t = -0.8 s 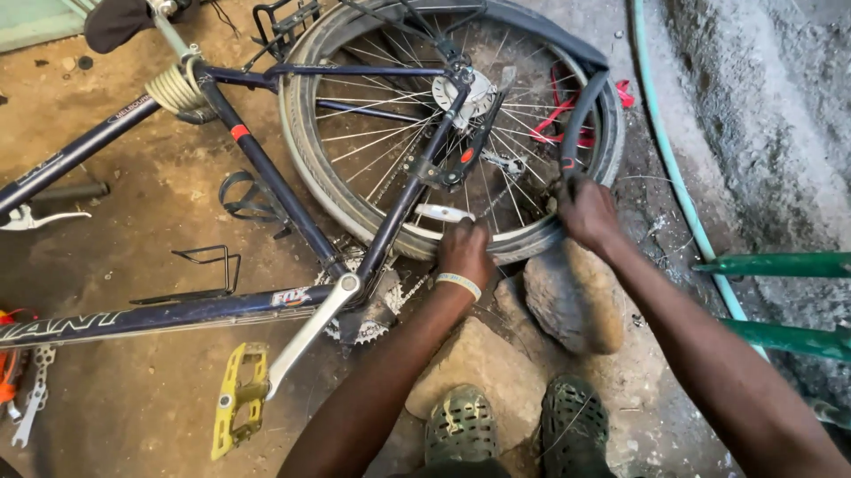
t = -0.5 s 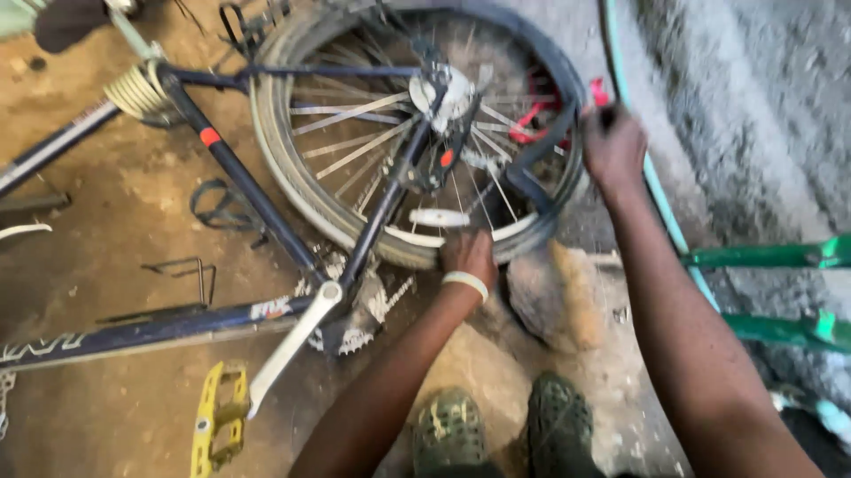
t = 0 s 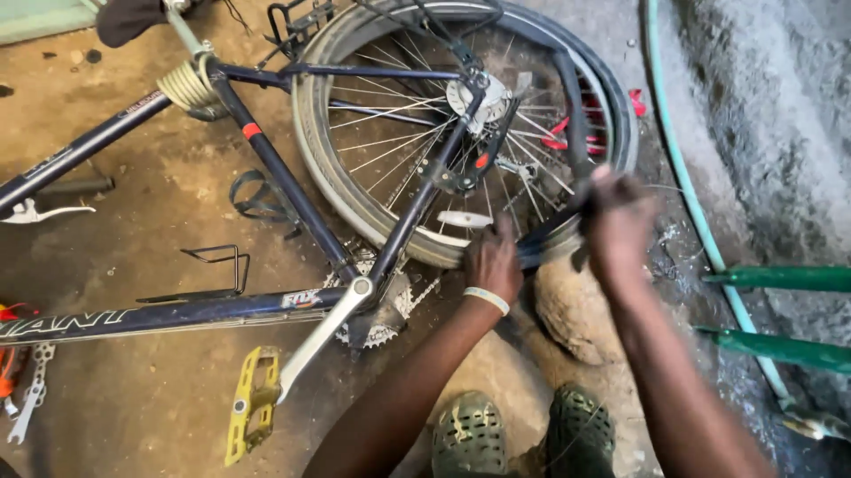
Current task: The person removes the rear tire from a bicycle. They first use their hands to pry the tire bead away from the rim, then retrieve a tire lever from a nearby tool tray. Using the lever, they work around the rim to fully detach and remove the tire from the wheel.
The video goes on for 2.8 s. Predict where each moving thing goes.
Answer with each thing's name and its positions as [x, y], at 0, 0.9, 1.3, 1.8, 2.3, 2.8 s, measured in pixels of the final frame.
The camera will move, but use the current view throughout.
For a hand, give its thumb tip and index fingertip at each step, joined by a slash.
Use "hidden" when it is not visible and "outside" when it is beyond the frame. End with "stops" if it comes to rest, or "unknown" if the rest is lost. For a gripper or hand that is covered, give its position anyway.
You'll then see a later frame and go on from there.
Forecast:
black rubber inner tube: [576, 119] [631, 119] [624, 97] [624, 147] [584, 97] [691, 144]
spoked bicycle wheel with gray tire: [465, 122] [457, 122] [453, 116] [456, 125] [452, 122] [445, 117]
left hand: [510, 260]/[506, 220] [486, 270]/[482, 244] [517, 275]/[515, 252] [483, 281]/[477, 242] [518, 267]/[508, 251] [507, 268]/[501, 266]
right hand: [600, 165]/[588, 178] [530, 215]/[561, 206] [668, 111]/[671, 103] [571, 208]/[588, 203] [523, 216]/[533, 216] outside

